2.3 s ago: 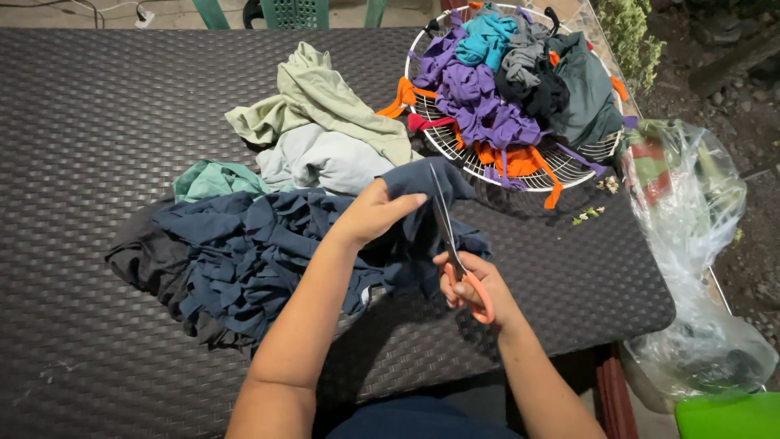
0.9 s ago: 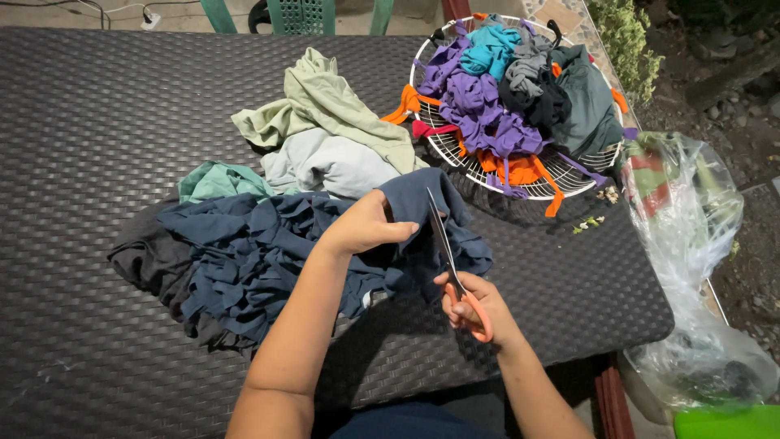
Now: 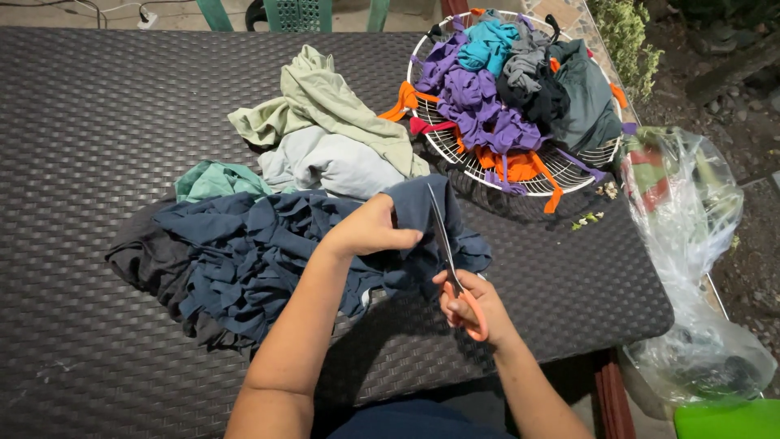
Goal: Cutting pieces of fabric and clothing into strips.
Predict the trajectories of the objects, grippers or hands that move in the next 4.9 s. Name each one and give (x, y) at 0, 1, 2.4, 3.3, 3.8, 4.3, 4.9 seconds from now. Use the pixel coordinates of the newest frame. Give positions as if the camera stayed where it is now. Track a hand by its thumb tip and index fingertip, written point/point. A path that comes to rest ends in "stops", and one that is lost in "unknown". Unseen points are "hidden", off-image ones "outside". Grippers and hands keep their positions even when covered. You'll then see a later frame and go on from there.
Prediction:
left hand: (416, 239)/(417, 227) (425, 235)/(430, 196) (418, 215)/(427, 202) (424, 238)/(430, 204) (425, 240)/(429, 201) (428, 249)/(433, 204) (419, 217)/(424, 203)
right hand: (452, 304)/(437, 282) (460, 320)/(437, 294) (451, 312)/(435, 294) stops

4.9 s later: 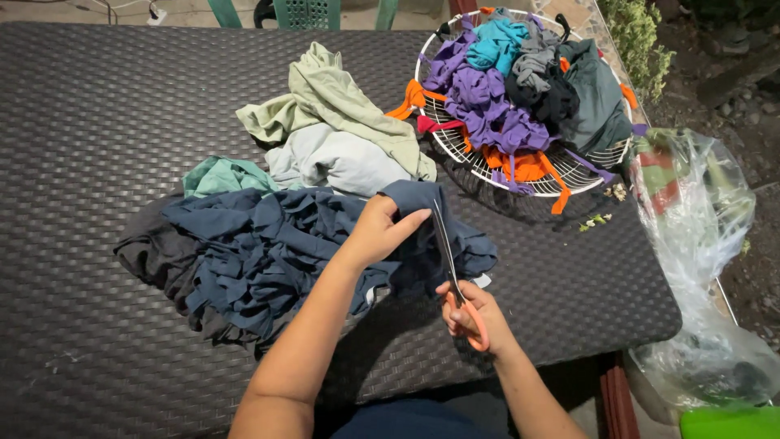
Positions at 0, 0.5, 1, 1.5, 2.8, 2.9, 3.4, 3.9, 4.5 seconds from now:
orange-handled scissors: (455, 288) (457, 284) (457, 283) (458, 283) (458, 289) (471, 289) (473, 225) (543, 182) (458, 270)
navy blue garment: (429, 235) (433, 228) (431, 228) (433, 229) (427, 228) (419, 221) (412, 229) (430, 225) (418, 243)
left hand: (425, 216)/(431, 203) (428, 237)/(432, 197) (428, 241)/(433, 195) (431, 227)/(433, 189) (417, 214)/(413, 178) (404, 204)/(403, 175) (382, 202)/(410, 200) (387, 204)/(406, 193) (393, 190)/(387, 200)
right hand: (455, 314)/(440, 291) (456, 311)/(441, 289) (456, 310)/(441, 289) (458, 307)/(442, 288) (460, 318)/(445, 294) (470, 315)/(456, 290) (457, 235)/(460, 224) (505, 210)/(519, 182) (454, 292)/(447, 273)

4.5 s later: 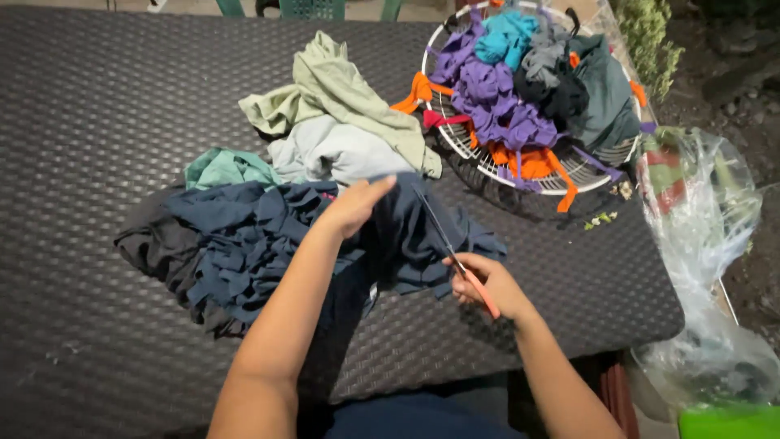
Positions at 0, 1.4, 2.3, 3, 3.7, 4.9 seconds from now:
orange-handled scissors: (457, 262) (453, 266) (453, 267) (450, 270) (452, 268) (444, 273)
navy blue garment: (417, 234) (430, 217) (428, 222) (430, 223) (430, 217) (425, 226)
left hand: (392, 180)/(386, 190) (418, 219)/(426, 178) (419, 195)/(430, 179) (420, 217)/(430, 184) (427, 224)/(433, 175) (400, 197)/(404, 180)
right hand: (453, 284)/(447, 265) (453, 287)/(437, 267) (455, 288)/(437, 270) (451, 291)/(435, 271) (451, 288)/(435, 270) (445, 300)/(431, 279)

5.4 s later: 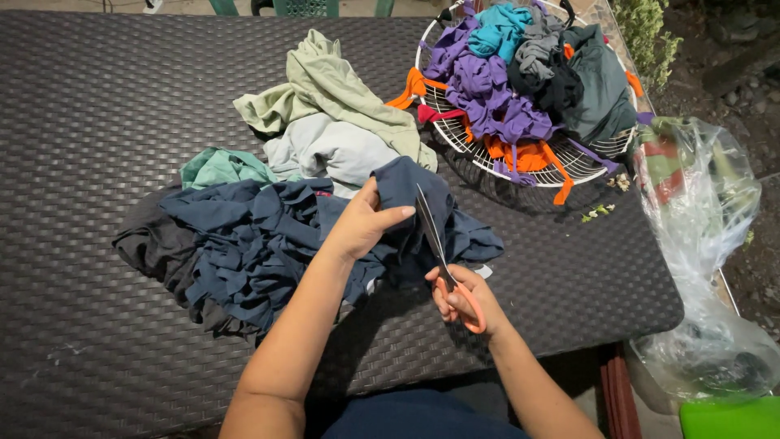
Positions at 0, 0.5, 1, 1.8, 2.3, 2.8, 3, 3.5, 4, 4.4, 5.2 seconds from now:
left hand: (409, 213)/(407, 177) (420, 219)/(414, 182) (419, 219)/(413, 181) (419, 223)/(416, 187) (414, 207)/(414, 188) (421, 223)/(417, 193) (423, 227)/(417, 193) (422, 230)/(416, 193) (412, 214)/(414, 196) (410, 217)/(408, 182) (418, 232)/(408, 205)

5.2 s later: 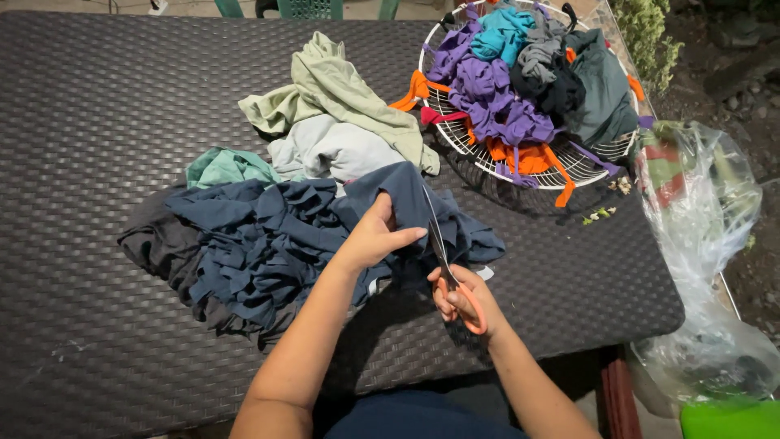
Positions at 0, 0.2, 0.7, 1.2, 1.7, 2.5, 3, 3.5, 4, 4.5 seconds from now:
orange-handled scissors: (447, 272) (447, 273) (468, 279) (459, 177) (499, 201) (460, 257) (456, 269) (444, 262) (443, 258) (444, 265)
navy blue garment: (417, 216) (417, 216) (415, 230) (400, 239) (415, 225) (423, 237) (430, 230) stops
left hand: (422, 234)/(412, 207) (424, 236)/(410, 212) (382, 185)/(392, 186) (310, 192)/(373, 178) (367, 174)/(392, 169) (405, 212)/(390, 211) (405, 208)/(391, 198) (412, 219)/(401, 201) (415, 224)/(407, 206) (408, 204)/(412, 188)
right hand: (450, 298)/(433, 282) (450, 297)/(434, 281) (469, 317)/(459, 283) (436, 200)/(445, 173) (481, 234)/(482, 204) (459, 270)/(448, 265) (458, 287)/(442, 277) (446, 278)/(426, 269) (447, 274)/(428, 267) (445, 284)/(430, 274)

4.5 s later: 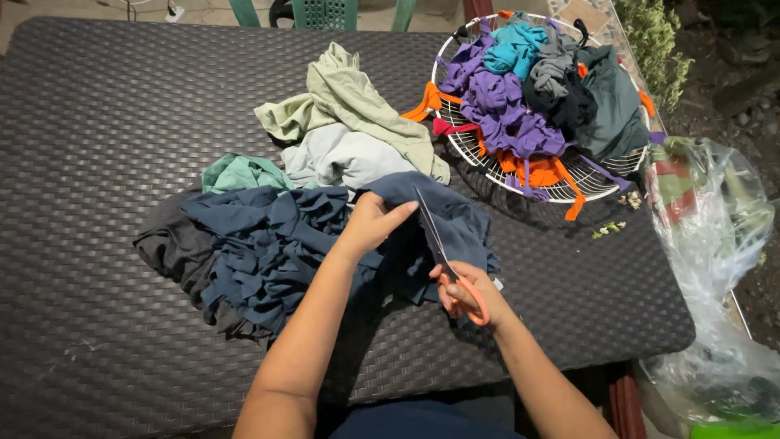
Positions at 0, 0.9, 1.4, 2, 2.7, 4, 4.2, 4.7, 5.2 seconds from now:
orange-handled scissors: (448, 268) (451, 267) (452, 266) (451, 265) (453, 266) (451, 264) (448, 272) (443, 284) (451, 274)
left hand: (414, 207)/(418, 191) (420, 226)/(420, 187) (418, 211)/(419, 185) (422, 224)/(417, 185) (427, 224)/(424, 184) (405, 185)/(418, 200) (414, 193)/(425, 196) (412, 199)/(414, 222) (395, 193)/(394, 168)
right hand: (449, 287)/(434, 277) (449, 287)/(436, 274) (450, 283)/(435, 271) (450, 285)/(436, 273) (451, 286)/(436, 272) (451, 287)/(439, 272) (445, 295)/(437, 279) (441, 309)/(435, 286) (450, 294)/(437, 282)

